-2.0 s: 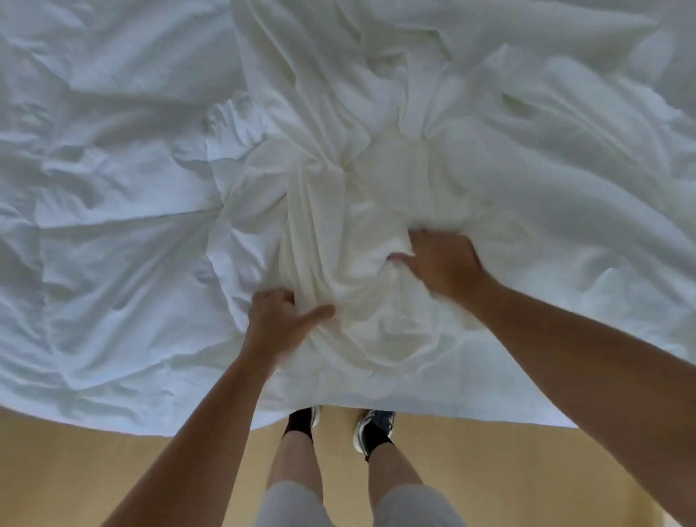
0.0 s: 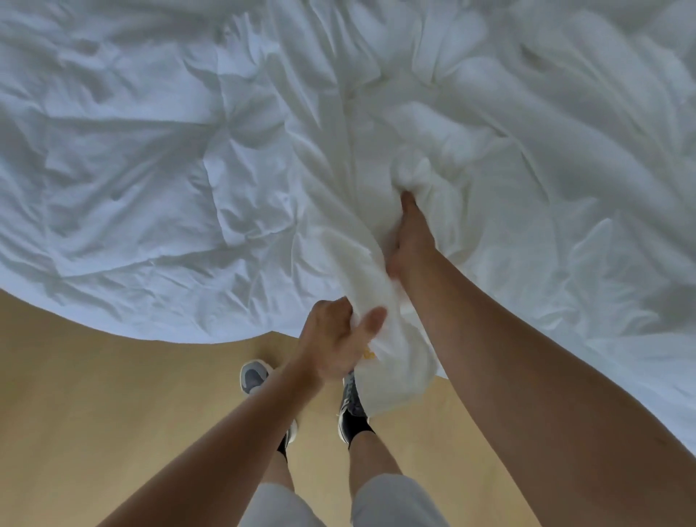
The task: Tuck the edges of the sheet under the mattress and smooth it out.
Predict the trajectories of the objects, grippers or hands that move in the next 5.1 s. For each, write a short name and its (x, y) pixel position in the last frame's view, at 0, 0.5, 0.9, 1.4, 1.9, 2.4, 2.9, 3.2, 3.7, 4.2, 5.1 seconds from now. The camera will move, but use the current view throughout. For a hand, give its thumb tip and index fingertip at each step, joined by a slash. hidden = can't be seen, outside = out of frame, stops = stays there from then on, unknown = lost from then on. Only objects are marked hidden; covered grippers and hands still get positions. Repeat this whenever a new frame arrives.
white duvet cover: (468, 163) (435, 132) (395, 129) (307, 120) (288, 91) (342, 38) (285, 18) (241, 17) (175, 38) (164, 132) hidden
left hand: (383, 311)/(362, 337) (257, 295)/(247, 340) (95, 269)/(98, 306) (170, 231)/(157, 257) (74, 252)/(105, 262) (184, 48)/(183, 74) (35, 28)/(42, 46) (80, 62)/(90, 71) (54, 152)/(74, 163) (59, 321)/(85, 320) outside

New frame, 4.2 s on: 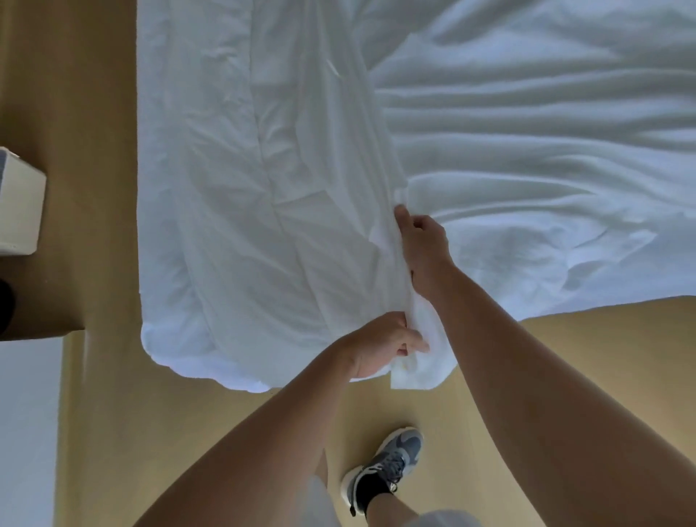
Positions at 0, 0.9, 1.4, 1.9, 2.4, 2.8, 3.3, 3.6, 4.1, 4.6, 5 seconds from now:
white duvet cover: (500, 141) hidden hidden outside outside outside outside outside outside outside outside
left hand: (430, 351)/(431, 347) (539, 293)/(537, 350) outside/(678, 101) outside outside outside outside outside outside outside outside
right hand: (399, 206)/(395, 227) (593, 291)/(662, 326) outside outside outside outside outside outside outside outside outside

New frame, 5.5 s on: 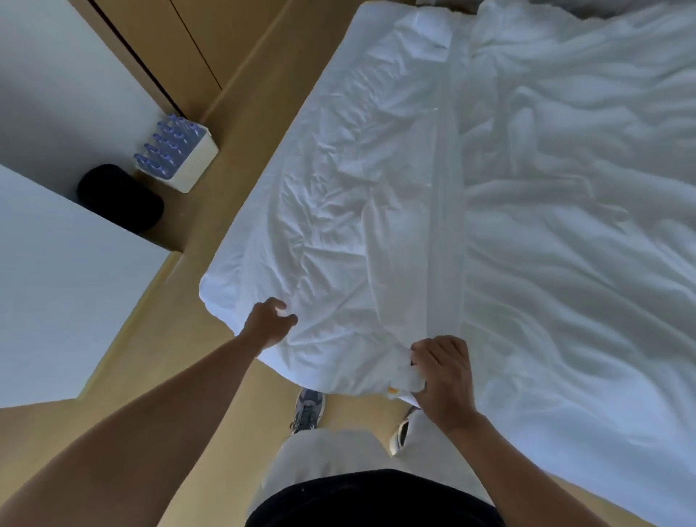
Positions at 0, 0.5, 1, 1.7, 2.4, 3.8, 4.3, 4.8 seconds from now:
white duvet cover: (555, 217) (447, 283) (471, 289) (683, 326) outside (657, 175) stops
white quilted duvet: (332, 217) (316, 259) (309, 277) (335, 136) (378, 99) (350, 93) (351, 100) (349, 101)
left hand: (295, 317)/(283, 306) (260, 326)/(256, 313) (276, 398)/(287, 372) (372, 282)/(380, 279) (454, 234)/(457, 233) (445, 248)/(452, 236) (449, 236)/(444, 263) (460, 272)/(458, 281)
right hand: (412, 360)/(419, 366) (391, 392)/(384, 389) (387, 405)/(376, 399) (434, 423)/(437, 406) (477, 369)/(497, 363) (437, 333)/(437, 317) (425, 322)/(428, 294) (438, 313)/(448, 289)

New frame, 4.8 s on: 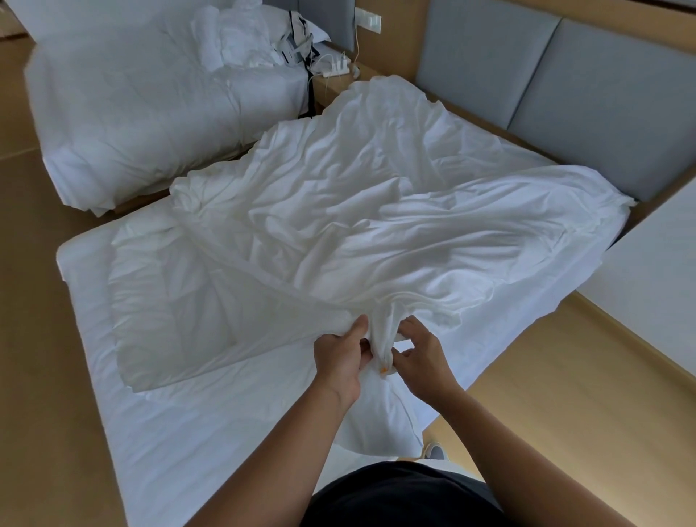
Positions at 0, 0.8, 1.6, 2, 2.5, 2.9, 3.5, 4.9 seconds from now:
white duvet cover: (381, 212) (374, 223) (386, 262) (421, 290) (465, 268) (461, 235) (390, 201) (397, 172)
white quilted duvet: (185, 315) (170, 329) (170, 329) (170, 329) (188, 332) (181, 299) (155, 237) hidden
left hand: (368, 322)/(371, 326) (355, 327)/(352, 350) (305, 443)/(303, 441) (399, 486)/(385, 438) (367, 425)/(376, 417) (310, 351)/(315, 347) (230, 261)/(237, 250) (248, 166)/(271, 154)
right hand: (385, 352)/(376, 335) (424, 386)/(409, 385) (440, 428)/(418, 412) (460, 481)/(424, 461) (429, 432)/(434, 406) (407, 402)/(404, 404) (306, 283)/(321, 271) (268, 203)/(278, 206)

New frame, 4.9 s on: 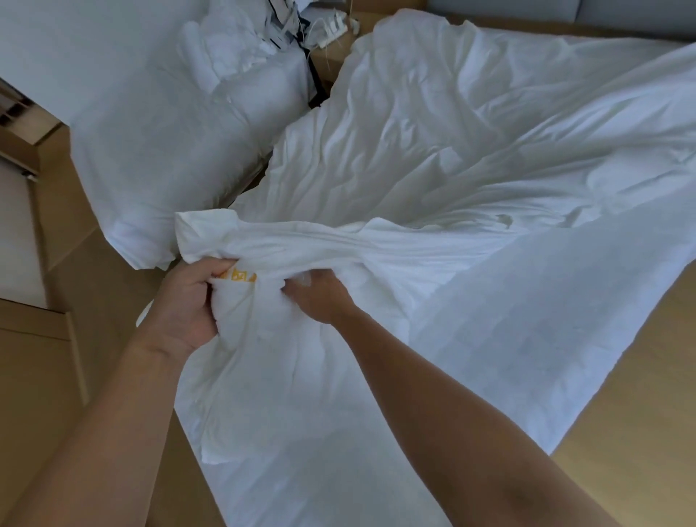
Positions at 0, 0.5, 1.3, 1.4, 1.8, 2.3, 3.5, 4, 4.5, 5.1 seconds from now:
white duvet cover: (435, 190) (454, 191) (426, 236) (423, 250) (372, 304) (435, 306) (473, 294) (505, 288) (541, 299) (504, 286)
white quilted duvet: hidden hidden (185, 330) (177, 343) (181, 436) (231, 428) hidden hidden hidden hidden
left hand: (235, 266)/(254, 247) (237, 258)/(240, 237) (322, 299)/(326, 288) (342, 325)/(347, 307) (465, 482)/(505, 463) outside (496, 373)/(503, 369) (562, 355)/(600, 339) (624, 364)/(607, 355) (559, 379)/(591, 357)
right hand: (281, 281)/(297, 270) (342, 298)/(357, 308) (418, 434)/(420, 448) (429, 436)/(428, 451) (480, 411)/(493, 435) outside (520, 504)/(540, 484) (566, 493)/(567, 511) (692, 474)/(674, 498) (562, 469)/(571, 472)

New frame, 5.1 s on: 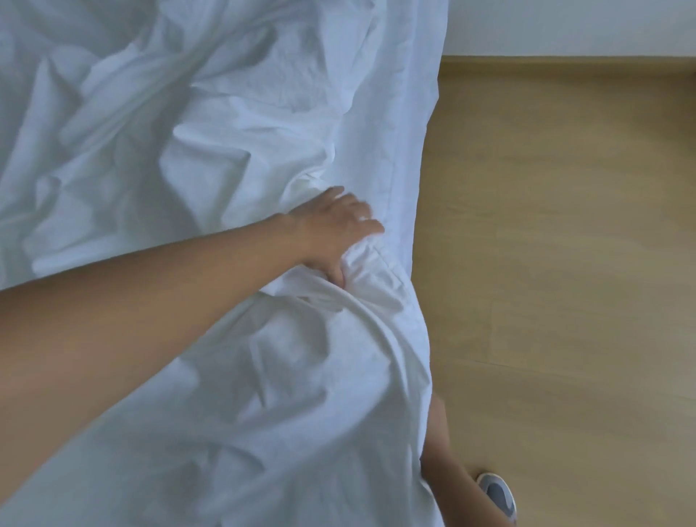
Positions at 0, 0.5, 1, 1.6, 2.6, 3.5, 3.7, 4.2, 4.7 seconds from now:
white duvet cover: (196, 206) (215, 240) (198, 302) (126, 435) (28, 470) outside outside outside outside
left hand: (335, 293)/(360, 243) (375, 256)/(399, 216) (366, 399)/(351, 368) outside outside outside outside outside outside
right hand: (392, 396)/(397, 397) (430, 348)/(429, 379) (416, 476)/(416, 493) outside outside outside outside outside outside

